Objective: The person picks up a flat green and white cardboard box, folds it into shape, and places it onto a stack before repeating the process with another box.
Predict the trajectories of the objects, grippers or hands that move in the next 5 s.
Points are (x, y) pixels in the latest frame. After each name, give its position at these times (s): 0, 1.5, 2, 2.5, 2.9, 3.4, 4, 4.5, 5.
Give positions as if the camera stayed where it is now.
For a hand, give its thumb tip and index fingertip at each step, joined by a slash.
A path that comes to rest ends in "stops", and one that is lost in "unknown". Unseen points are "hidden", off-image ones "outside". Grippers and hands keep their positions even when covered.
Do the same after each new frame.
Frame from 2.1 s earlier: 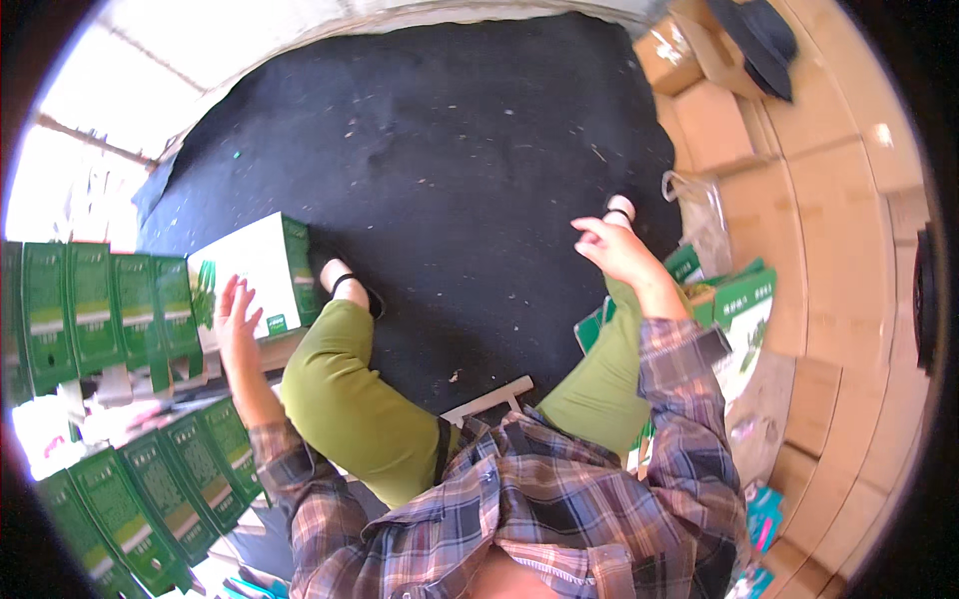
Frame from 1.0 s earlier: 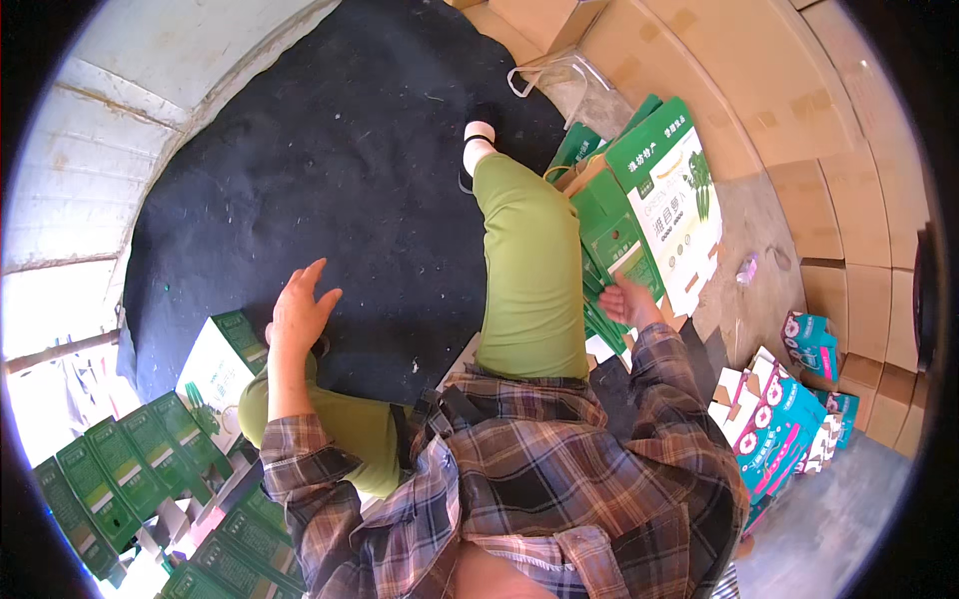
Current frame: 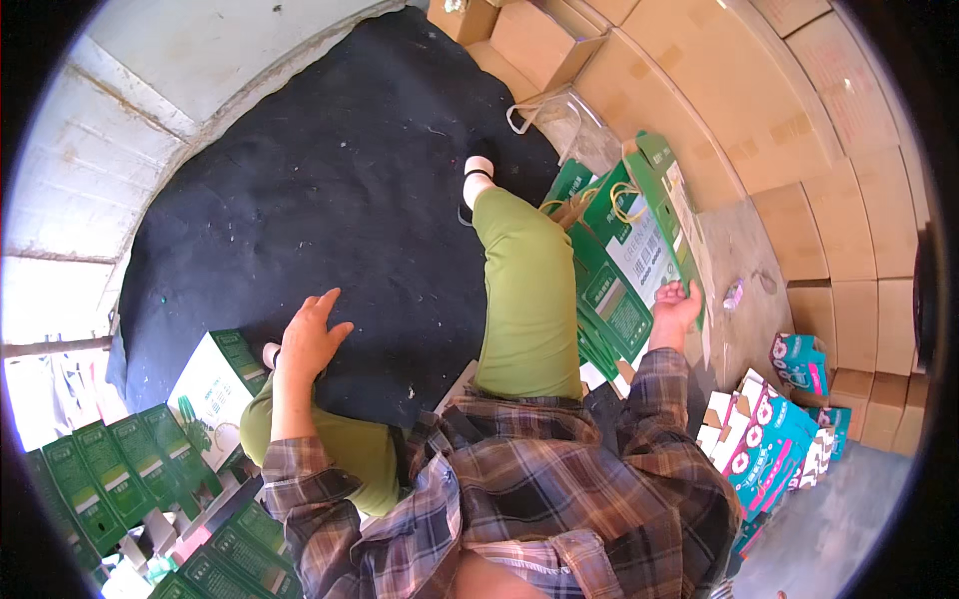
green and white radish gift box with yellow handles: (671, 217) (258, 275) (299, 265) (301, 268) (299, 273) (297, 275) (283, 277) (280, 285) (292, 285)
left hand: (345, 323)/(335, 285) (174, 337)/(168, 337) (220, 316)/(212, 308) (235, 319)/(227, 308) (263, 318)/(236, 290) (270, 322)/(227, 285) (276, 319)/(233, 268) (244, 314)/(186, 290) (252, 319)/(233, 300)
right hand: (694, 277)/(684, 281) (415, 131)/(417, 106) (435, 116)/(484, 73) (426, 121)/(425, 102) (411, 127)/(401, 109) (408, 127)/(398, 109) (379, 187)/(369, 152) (390, 196)/(357, 160) (391, 193)/(361, 160)

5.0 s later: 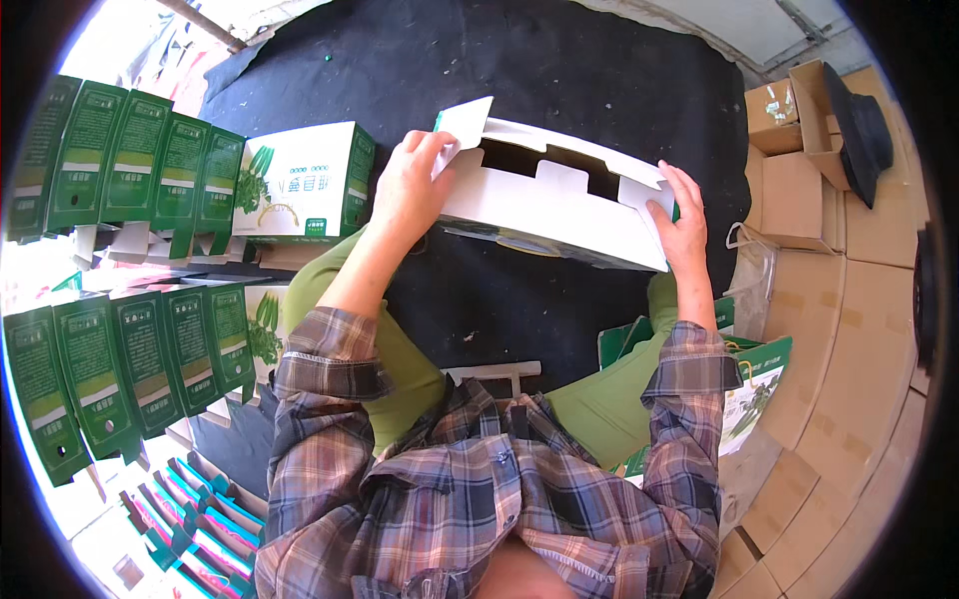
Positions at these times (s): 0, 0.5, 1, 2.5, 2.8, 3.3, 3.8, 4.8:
green and white radish gift box with yellow handles: (550, 199) (546, 195) (546, 210) (539, 240) (552, 213) (542, 207) (538, 215) (535, 217)
left hand: (446, 167)/(449, 135) (431, 166)/(446, 124) (448, 168)/(441, 144) (428, 199)/(425, 180) (412, 177)/(426, 183) (425, 201)/(425, 202) (437, 208)/(426, 168) (453, 204)/(436, 164)
right hand: (649, 205)/(662, 160) (653, 199)/(673, 150) (664, 204)/(648, 184) (667, 220)/(645, 227) (672, 217)/(660, 216) (643, 241)/(636, 239) (649, 232)/(644, 225) (639, 224)/(635, 214)

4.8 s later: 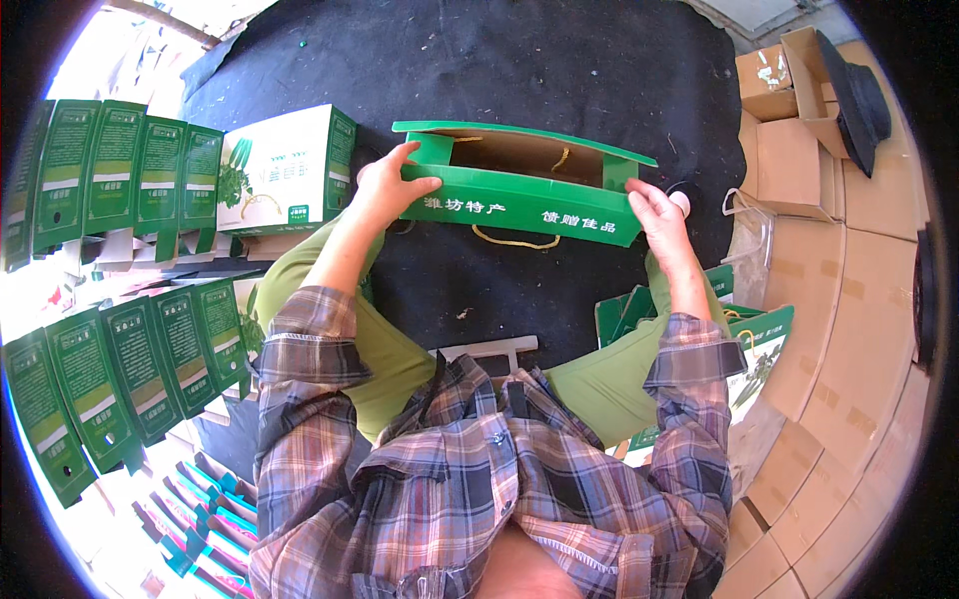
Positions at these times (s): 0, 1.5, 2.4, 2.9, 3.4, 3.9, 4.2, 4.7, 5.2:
green and white radish gift box with yellow handles: (521, 187) (518, 186) (518, 185) (510, 172) (439, 73) (158, 251) (242, 281) (272, 341) (278, 345)
left hand: (436, 179)/(416, 139) (441, 224)/(455, 165) (465, 200)/(477, 163) (470, 206)/(487, 159) (453, 138)/(395, 85) (241, 237)/(239, 222) (286, 323)/(293, 313) (294, 384)/(308, 369) (295, 392)/(307, 375)
right hand: (631, 191)/(627, 181) (600, 239)/(600, 185) (603, 236)/(594, 176) (605, 225)/(606, 161) (655, 165)/(664, 137) (624, 171)/(624, 146) (611, 185)/(612, 158) (602, 201)/(601, 174) (603, 208)/(601, 179)

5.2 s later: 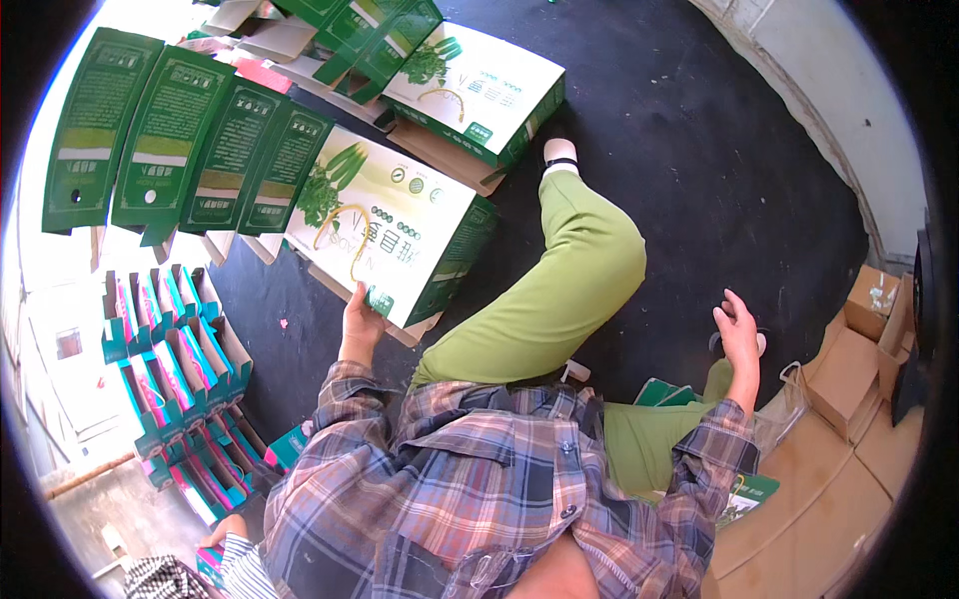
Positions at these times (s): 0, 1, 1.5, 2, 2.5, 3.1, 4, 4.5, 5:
green and white radish gift box with yellow handles: (387, 228) (409, 220) stops
green and white radish gift box with yellow handles: (740, 502) (740, 502) (740, 502) (700, 515) (734, 537) (834, 562) (775, 247) (774, 300) (786, 301)
left hand: (358, 278)/(376, 270) (494, 150)/(492, 110) (655, 281)/(686, 265) (668, 277)/(697, 258) (671, 264)/(698, 243) (698, 222)/(719, 199) (644, 70)/(644, 66) (696, 167)/(707, 147) (703, 182)/(709, 174)
right hand: (717, 308)/(728, 286) (759, 314)/(771, 297) (677, 494)/(670, 490) (605, 494)/(597, 483) (647, 531)/(642, 523) (747, 527)/(749, 519) (816, 371)/(822, 362) (808, 361)/(815, 384) (806, 380)/(830, 357)

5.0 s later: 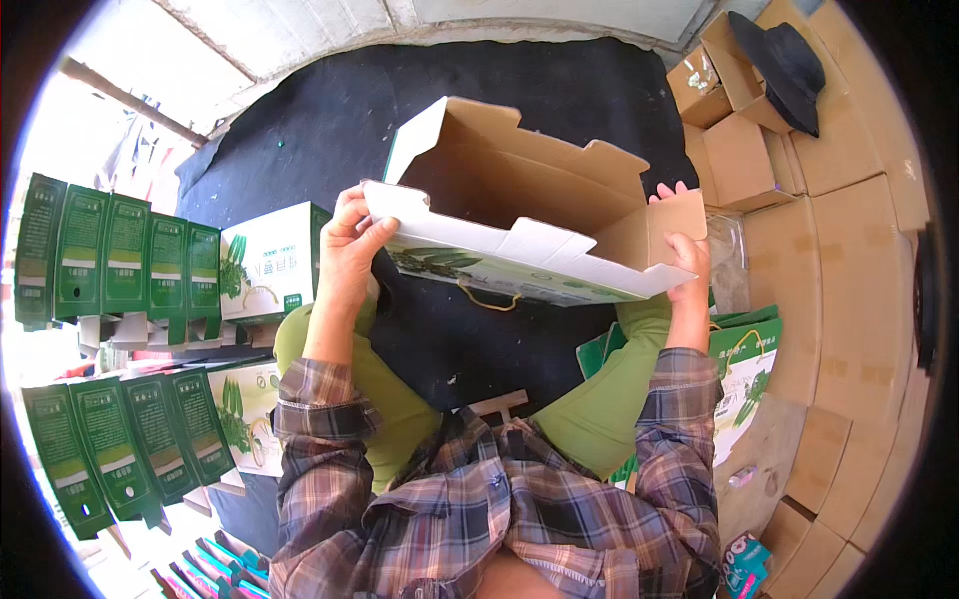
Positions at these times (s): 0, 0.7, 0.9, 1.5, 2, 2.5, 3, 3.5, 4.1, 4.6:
green and white radish gift box with yellow handles: (527, 222) (519, 235) (518, 231) (504, 222) (498, 222) (499, 235) (503, 245) (505, 255) (496, 302) (491, 243)
left hand: (393, 217)/(391, 208) (442, 237)/(438, 181) (436, 217)/(429, 159) (434, 224)/(447, 171) (417, 198)/(394, 146) (414, 216)/(410, 203) (438, 238)/(422, 175) (440, 240)/(423, 188) (379, 216)/(380, 223) (371, 234)/(382, 231)
right hand: (673, 227)/(680, 182) (652, 222)/(654, 175) (653, 222)/(654, 176) (619, 221)/(630, 177) (598, 232)/(605, 172) (611, 220)/(604, 188) (588, 235)/(593, 198) (575, 245)/(598, 201) (608, 241)/(592, 262) (634, 221)/(623, 233)

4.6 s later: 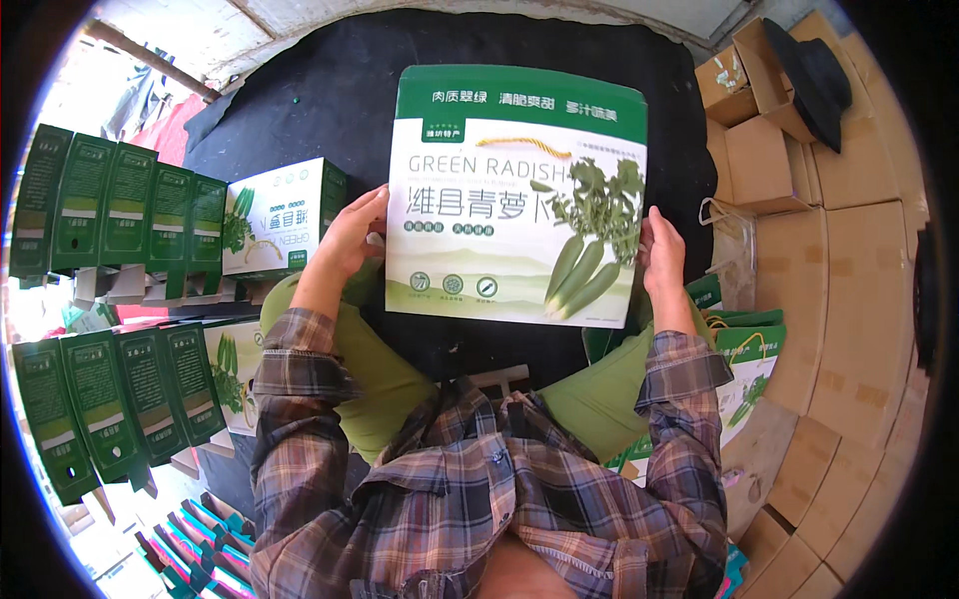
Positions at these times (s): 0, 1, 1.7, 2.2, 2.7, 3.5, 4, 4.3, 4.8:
green and white radish gift box with yellow handles: (514, 207) (505, 221) (507, 223) (506, 224) (505, 224) (504, 222) (482, 186) (397, 110) (260, 185)
left hand: (386, 190)/(397, 189) (403, 207)/(395, 193) (437, 256)/(429, 204) (419, 232)/(419, 196) (428, 259)/(443, 209) (461, 245)/(479, 210) (442, 229)/(436, 182) (373, 164)/(352, 149) (249, 219)/(263, 217)
right hand: (654, 205)/(642, 215) (618, 255)/(613, 249) (604, 220)/(598, 215) (591, 258)/(591, 218) (585, 273)/(578, 220) (585, 270)/(572, 219) (622, 207)/(635, 179) (610, 220)/(613, 198) (596, 232)/(597, 208)

